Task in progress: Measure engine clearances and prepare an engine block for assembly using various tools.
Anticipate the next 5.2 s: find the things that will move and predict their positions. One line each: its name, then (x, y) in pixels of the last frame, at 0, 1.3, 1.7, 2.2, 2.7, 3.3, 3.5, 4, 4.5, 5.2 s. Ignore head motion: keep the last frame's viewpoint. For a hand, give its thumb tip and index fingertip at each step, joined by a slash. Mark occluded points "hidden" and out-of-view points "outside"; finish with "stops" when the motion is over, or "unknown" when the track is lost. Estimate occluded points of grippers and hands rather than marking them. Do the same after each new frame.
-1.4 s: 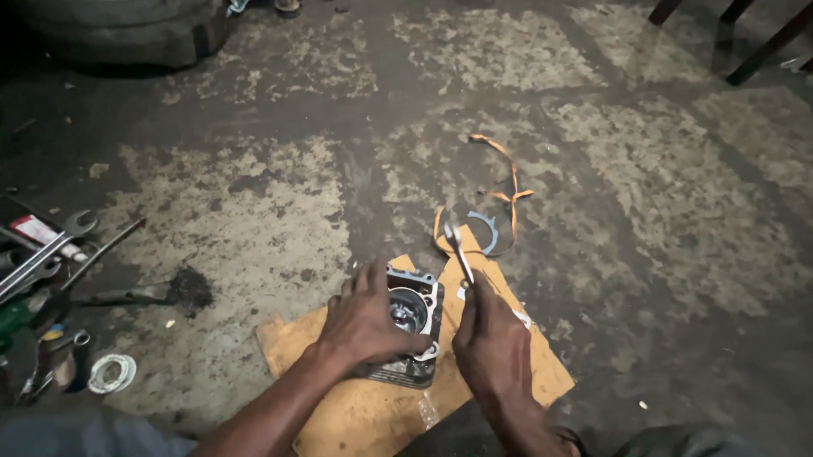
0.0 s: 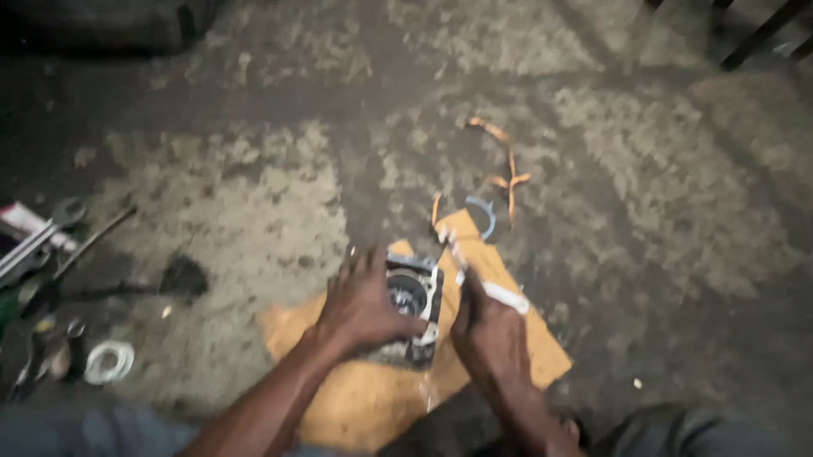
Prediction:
finned metal engine cylinder block: (406, 311) (400, 308) (398, 305) (400, 325) (393, 319) (400, 312) (402, 310) (382, 316) (383, 304) (380, 308)
silver open-ended wrench: (464, 269) (463, 265) (439, 268) (451, 296) (460, 287) (475, 277) (456, 305) (467, 270) (455, 271) (435, 277)
left hand: (420, 336)/(373, 240) (410, 333)/(375, 236) (430, 314)/(360, 251) (407, 340)/(418, 283) (391, 335)/(382, 250) (402, 328)/(378, 239) (404, 321)/(377, 239) (376, 329)/(387, 244) (399, 317)/(352, 224) (393, 317)/(362, 236)
right hand: (468, 293)/(465, 266) (466, 303)/(471, 261) (449, 299)/(447, 265) (459, 304)/(462, 288) (463, 308)/(465, 289) (477, 305)/(478, 277) (461, 313)/(454, 291) (474, 291)/(478, 275) (457, 290)/(455, 275) (440, 298)/(432, 276)

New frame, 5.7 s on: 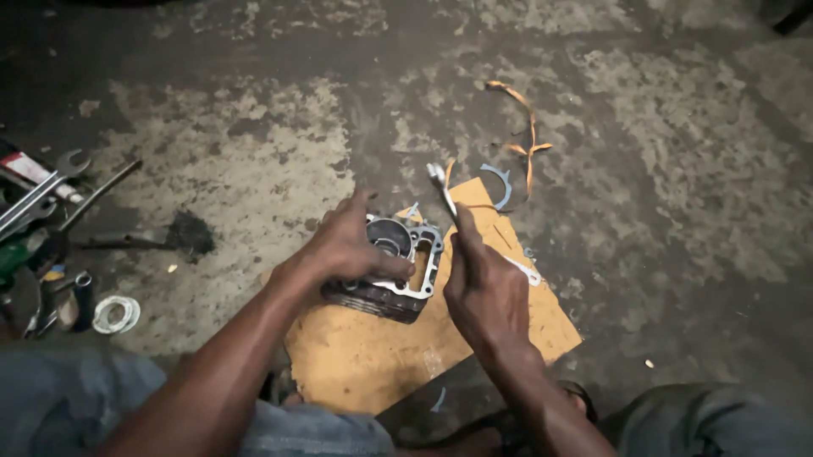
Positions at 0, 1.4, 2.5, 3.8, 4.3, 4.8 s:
silver open-ended wrench: (452, 209) (446, 244) (490, 232) (453, 244) (459, 257) (431, 282)
left hand: (404, 276)/(370, 192) (404, 274)/(372, 197) (408, 277)/(362, 196) (401, 276)/(368, 203) (399, 283)/(361, 201) (407, 270)/(334, 212)
right hand: (456, 248)/(461, 204) (453, 279)/(449, 240) (489, 250)/(492, 237) (453, 256)/(448, 233) (459, 278)/(462, 259) (445, 307)/(452, 291)

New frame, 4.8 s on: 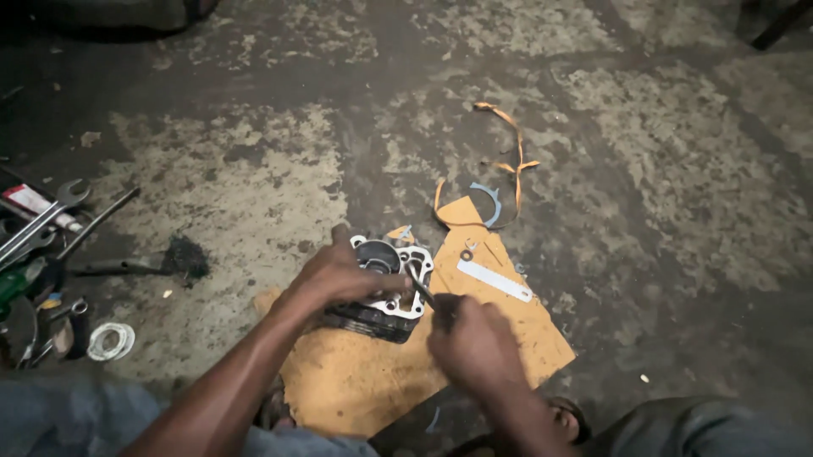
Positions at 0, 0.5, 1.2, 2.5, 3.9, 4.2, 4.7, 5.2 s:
finned metal engine cylinder block: (380, 287) (392, 291) (391, 300) (403, 300) (394, 295) stops
silver open-ended wrench: (428, 298) (497, 266) (446, 295) (534, 232) (550, 279) stops
flat steel blade: (495, 281) (495, 281) (495, 281) (495, 281) (438, 258) (446, 256) (446, 270) (453, 279)
left hand: (405, 286)/(332, 230) (409, 277)/(365, 277) (400, 314)/(381, 235) (409, 330)/(412, 242) (423, 242)/(393, 234) (420, 241)/(390, 235) stops
right hand: (443, 323)/(450, 307) (504, 275)/(512, 264) (455, 315)/(450, 289) (538, 236)/(537, 249) (446, 284)/(451, 270) (449, 288)/(453, 270) (446, 298)/(451, 281) (442, 298)/(458, 284)

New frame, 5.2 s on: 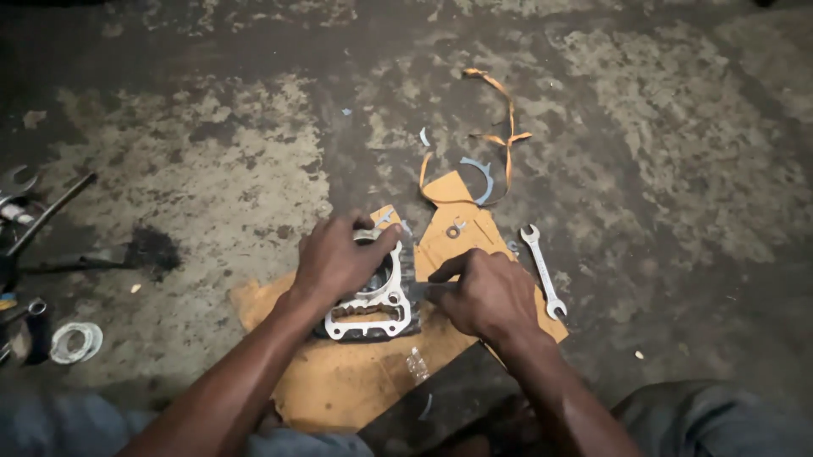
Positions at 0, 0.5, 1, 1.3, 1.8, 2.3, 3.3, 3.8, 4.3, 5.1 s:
flat steel blade: (433, 291) (438, 297) (443, 278) (440, 263) (427, 236) (474, 217) (436, 192) (443, 199) (438, 195) (434, 193)
left hand: (399, 233)/(365, 224) (398, 233)/(364, 225) (398, 232)/(364, 224) (395, 234)/(364, 225) (397, 231)/(364, 222) (397, 219)/(368, 223) (378, 206)/(367, 228) (380, 205)/(371, 220) stops
right hand: (427, 295)/(444, 278) (427, 303)/(445, 288) (439, 291)/(452, 274) (432, 270)/(443, 258) (424, 243)/(433, 229) (478, 223)/(474, 190) (411, 222)/(420, 221) (422, 220)/(432, 220) (415, 219)/(422, 215) (413, 225)/(421, 216)

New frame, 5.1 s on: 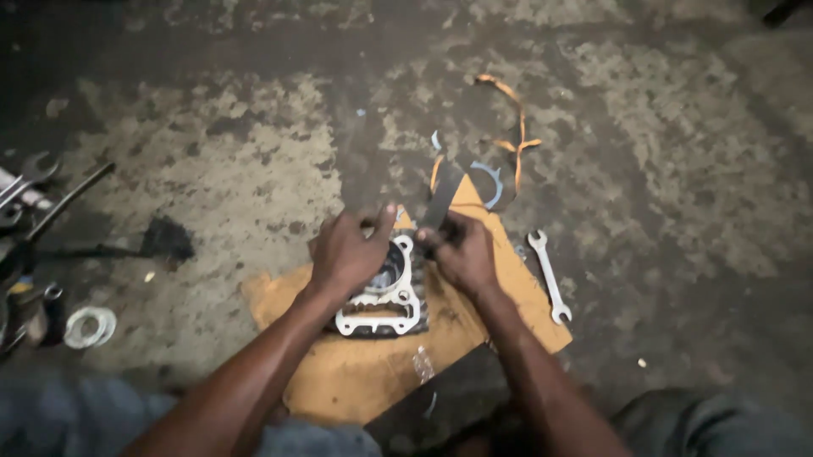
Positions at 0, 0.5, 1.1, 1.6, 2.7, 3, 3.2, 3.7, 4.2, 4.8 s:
finned metal engine cylinder block: (385, 287) (376, 302) (380, 297) (380, 302) (379, 301) stops
flat steel blade: (441, 202) (440, 228) (436, 225) (435, 230) (433, 252) (425, 257) (446, 240) (425, 240) (426, 250) (424, 273)
right hand: (419, 232)/(428, 224) (421, 257)/(431, 257) (421, 257)/(430, 258) (419, 260)/(426, 255) (422, 287)/(427, 284) (416, 283)/(423, 278) (423, 275)/(425, 267) (415, 271)/(426, 268) (415, 291)/(423, 290) (400, 303)/(410, 307)

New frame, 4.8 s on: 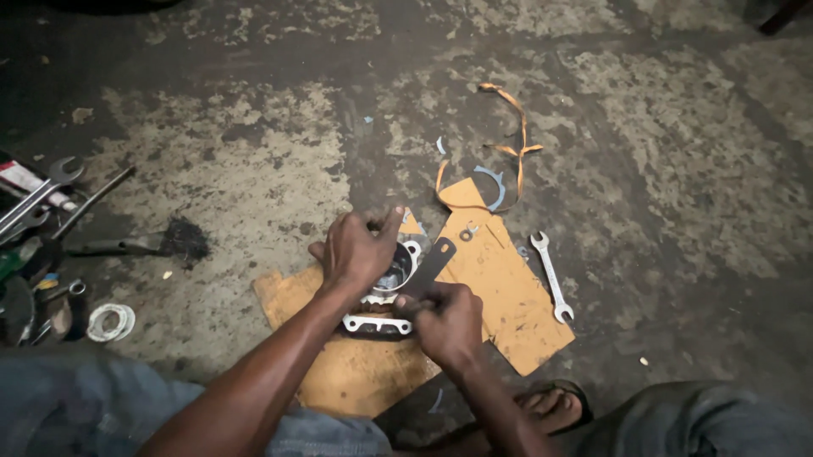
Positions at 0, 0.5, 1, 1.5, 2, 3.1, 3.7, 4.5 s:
finned metal engine cylinder block: (387, 291) (386, 292) (389, 301) (406, 322) (391, 304) (386, 315) (401, 306) (399, 309)
flat steel blade: (429, 269) (491, 236) (511, 221) (494, 222) (447, 214) (425, 258) (501, 232) (434, 239)
left hand: (402, 214)/(384, 225) (415, 240)/(371, 223) (401, 279)/(343, 225) (397, 281)/(390, 240) (391, 238)/(391, 250) (392, 244)/(392, 256) (386, 243)/(389, 254) (386, 246)/(385, 266)
right hand: (406, 298)/(415, 302) (459, 250)/(458, 255) (477, 240)/(478, 255) (453, 239)/(456, 258) (421, 233)/(428, 235) (391, 281)/(394, 267) (454, 239)/(464, 227) (409, 265)/(416, 253)

